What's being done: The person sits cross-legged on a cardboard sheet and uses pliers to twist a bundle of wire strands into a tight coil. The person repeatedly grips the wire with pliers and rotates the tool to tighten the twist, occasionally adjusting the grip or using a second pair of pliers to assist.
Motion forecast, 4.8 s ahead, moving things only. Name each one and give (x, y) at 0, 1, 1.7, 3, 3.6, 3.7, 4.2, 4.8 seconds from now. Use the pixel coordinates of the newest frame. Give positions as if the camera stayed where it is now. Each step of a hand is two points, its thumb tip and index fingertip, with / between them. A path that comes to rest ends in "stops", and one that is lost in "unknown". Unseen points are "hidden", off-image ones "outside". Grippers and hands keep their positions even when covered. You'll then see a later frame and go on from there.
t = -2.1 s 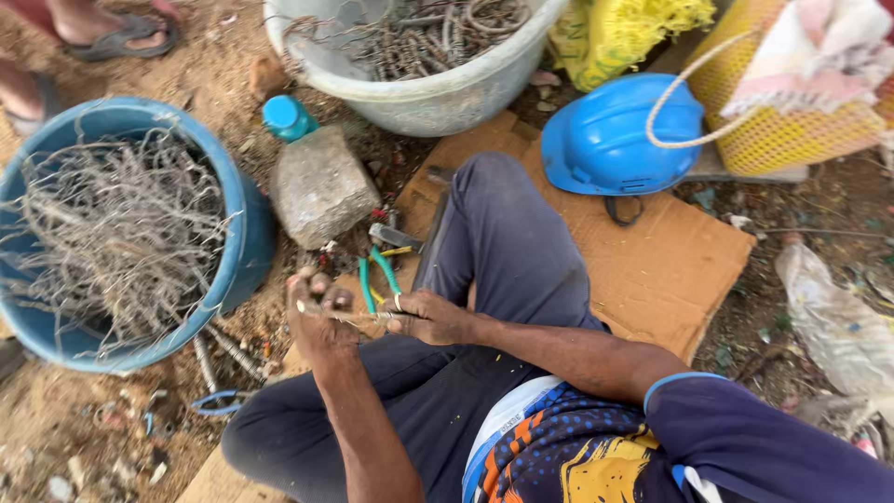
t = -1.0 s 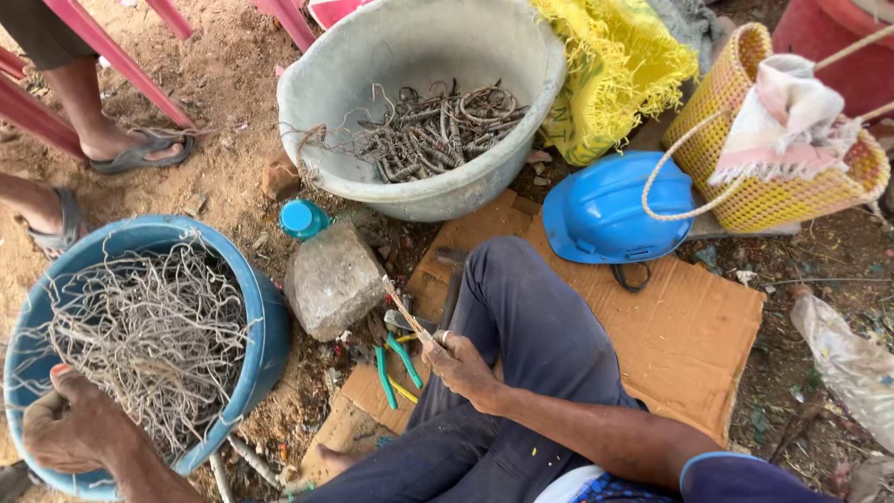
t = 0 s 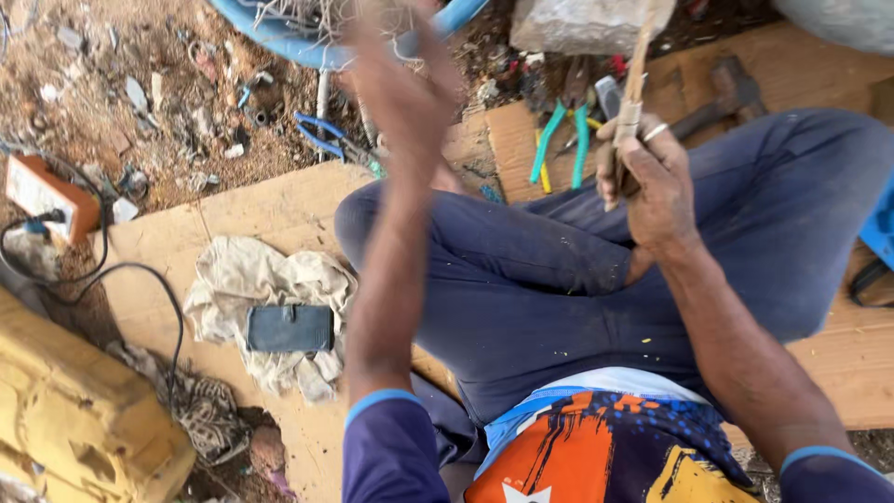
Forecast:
twisted copper wire bundle: (631, 98) (584, 76) (546, 91) (594, 244) (629, 197) (612, 174) (654, 217) (640, 268)
green-handled pliers: (570, 112) (570, 112) (724, 158) (660, 318) (681, 276) (687, 262) (778, 232) (735, 238)
right hand: (625, 135)/(603, 133) (574, 125)/(567, 122) (634, 239)/(626, 163) (740, 429)/(647, 372) (690, 357)/(640, 321) (685, 341)/(653, 295) (817, 245)/(802, 226) (764, 213)/(807, 213)

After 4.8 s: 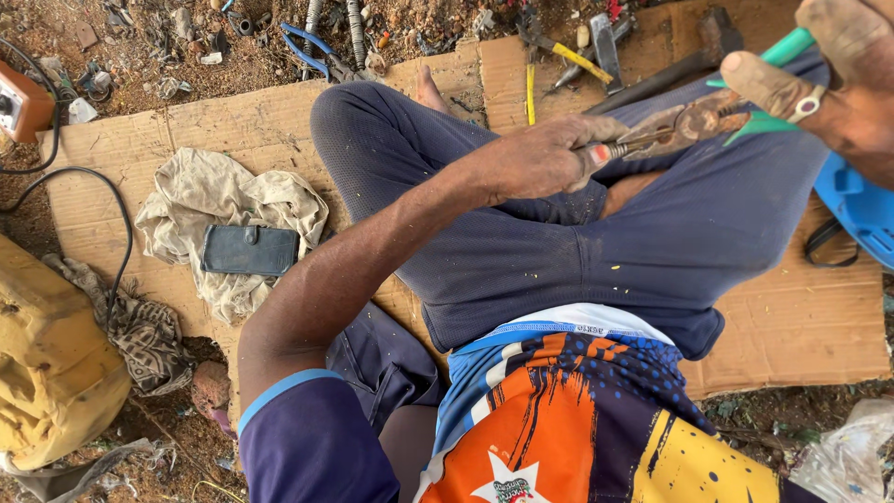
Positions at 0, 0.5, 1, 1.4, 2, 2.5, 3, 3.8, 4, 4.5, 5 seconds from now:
twisted copper wire bundle: (626, 144) (629, 147) (622, 159) (606, 160) (581, 87) (610, 75) (593, 31) (650, 14) (670, 30) (620, 70) (604, 64)
green-handled pliers: (719, 116) (721, 115) (715, 134) (708, 139) (644, 113) (601, 64) stops
left hand: (605, 155)/(631, 140) (597, 155)/(615, 141) (603, 162)/(601, 194) (563, 177)/(574, 155) (523, 99)/(541, 69) (529, 101)/(553, 80) (540, 74)/(554, 36) (638, 49)/(642, 29) (666, 60)/(659, 26) (617, 40)/(622, 45) (564, 9)/outside
right hand: (752, 71)/(792, 69) (738, 82)/(768, 9) (782, 97)/(759, 64) (767, 138)/(751, 91) (659, 136)/(648, 144) (584, 50)/(573, 55) (586, 47)/(576, 51) (629, 72)/(602, 71) (650, 72)/(625, 75) (616, 101)/(590, 114) (600, 98)/(580, 113)

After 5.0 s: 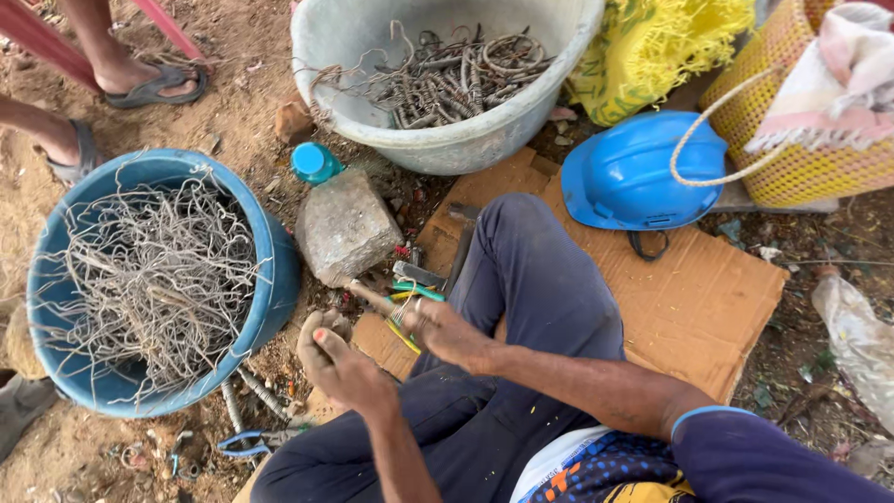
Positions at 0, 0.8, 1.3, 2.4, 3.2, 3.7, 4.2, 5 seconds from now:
twisted copper wire bundle: (386, 306) (365, 360) (377, 289) (388, 293) (369, 368) (358, 334) (360, 381) (376, 318)
thin grey wire strand: hidden (393, 336) (392, 270) (422, 280) (372, 267) (391, 306) (350, 305) (377, 293)
left hand: (324, 326)/(327, 308) (384, 328)/(394, 314) (400, 301)/(384, 286) (429, 299)/(413, 281) (382, 322)/(380, 313) (393, 357)/(389, 352) (381, 346)/(385, 340) (407, 334)/(410, 329)
right hand: (402, 323)/(402, 337) (399, 363)/(412, 382) (415, 304)/(417, 300) (424, 321)/(424, 318) (403, 368)/(405, 374) (402, 331)/(405, 334) (402, 391)/(415, 402) (419, 322)/(425, 325)

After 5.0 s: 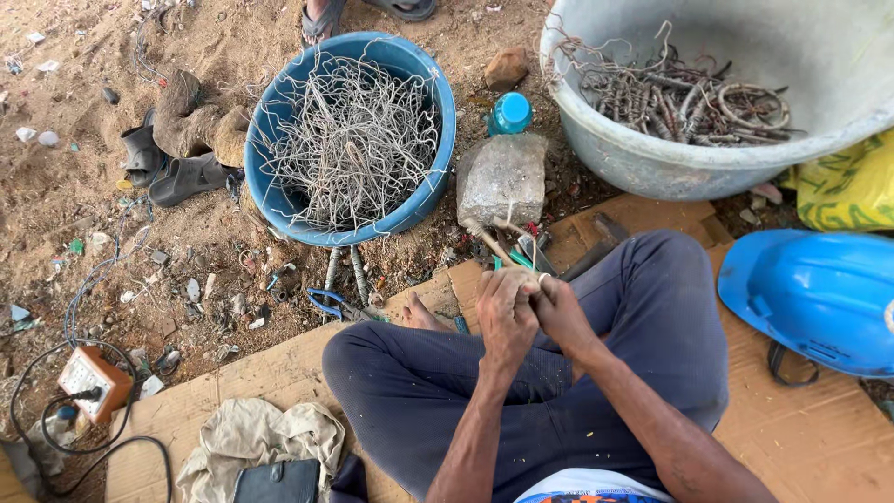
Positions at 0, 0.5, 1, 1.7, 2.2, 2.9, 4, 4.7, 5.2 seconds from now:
twisted copper wire bundle: (503, 257) (479, 329) (505, 247) (492, 257) (506, 250) (518, 258) (522, 243) (505, 211) (577, 184)
thin grey wire strand: (522, 235) (553, 243) (512, 223) (571, 200) (390, 259) (556, 327) (415, 254) (571, 337) (464, 237)
left hand: (524, 281)/(528, 280) (532, 294)/(525, 296) (545, 262)/(543, 248) (457, 254)/(462, 243) (474, 278)/(475, 279) (547, 289)/(551, 285) (469, 272)/(482, 275) (511, 266)/(517, 261) (434, 253)/(445, 237)
right hand: (530, 286)/(532, 293) (504, 345)/(508, 361) (529, 285)/(529, 278) (510, 282)/(502, 296) (516, 274)/(511, 289) (522, 272)/(522, 278) (519, 264)/(519, 278) (510, 229)/(502, 238) (567, 214)/(559, 215)

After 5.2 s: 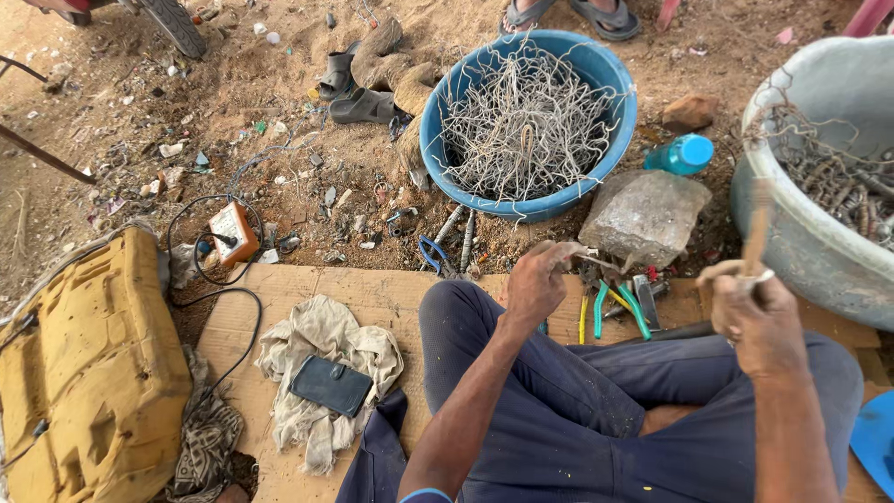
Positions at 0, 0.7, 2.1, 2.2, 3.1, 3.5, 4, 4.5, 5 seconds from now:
twisted copper wire bundle: (753, 254) (686, 257) (690, 328) (686, 330) (609, 342) (648, 300) (694, 288) (669, 292) (692, 281)
thin grey wire strand: (598, 260) (618, 262) (614, 291) (625, 294) (609, 323) (615, 301) hidden hidden hidden
left hand: (562, 262)/(580, 253) (598, 257)/(606, 267) (564, 233)/(577, 255) (592, 246)/(602, 265) (606, 312)/(627, 326) (617, 304)/(609, 307) (590, 239)/(587, 251) (546, 53)/(529, 72) (555, 88)/(559, 81)
right hand: (727, 279)/(715, 279) (637, 274)/(636, 273) (656, 316)/(644, 309) (655, 314)/(646, 308) (631, 338)/(635, 308) (647, 304)/(647, 309) (675, 300)/(656, 302) (655, 298)/(639, 305) (692, 294)/(667, 292)

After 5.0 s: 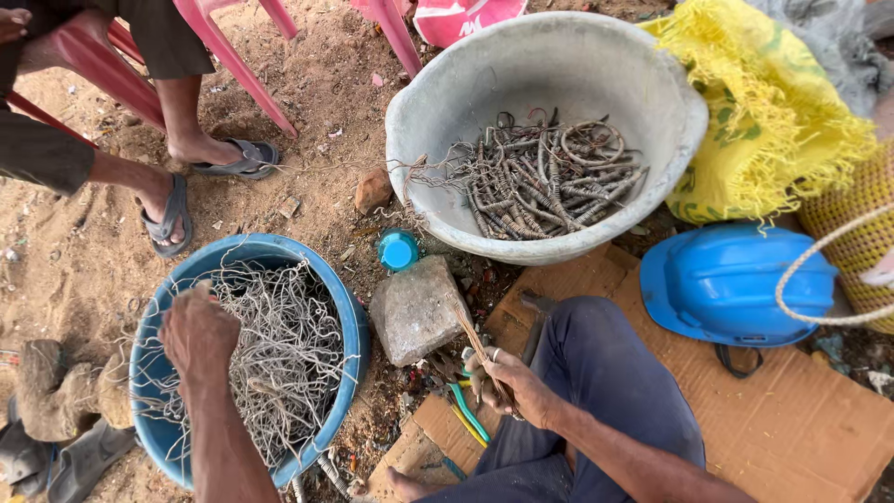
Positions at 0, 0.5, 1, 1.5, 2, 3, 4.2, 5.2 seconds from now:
twisted copper wire bundle: (478, 347) (472, 369) (439, 377) (436, 384) (421, 425) (422, 437) (363, 450) (378, 436)
green-handled pliers: (455, 386) (455, 386) (455, 386) (455, 386) (455, 386) hidden (450, 377) (499, 445)
left hand: (217, 308)/(214, 295) (476, 385)/(472, 366) (442, 398)/(447, 372) (448, 410)/(453, 374) (426, 442)/(443, 405) (443, 459)/(446, 401) (386, 482)/(372, 452) (392, 471)/(402, 447)
right hand: (488, 360)/(473, 369) (486, 388)/(471, 383) (511, 411)/(491, 403) (492, 412)/(490, 399) (490, 434)/(483, 406) (482, 453)/(480, 426) (476, 399)/(476, 376) outside/(475, 455)

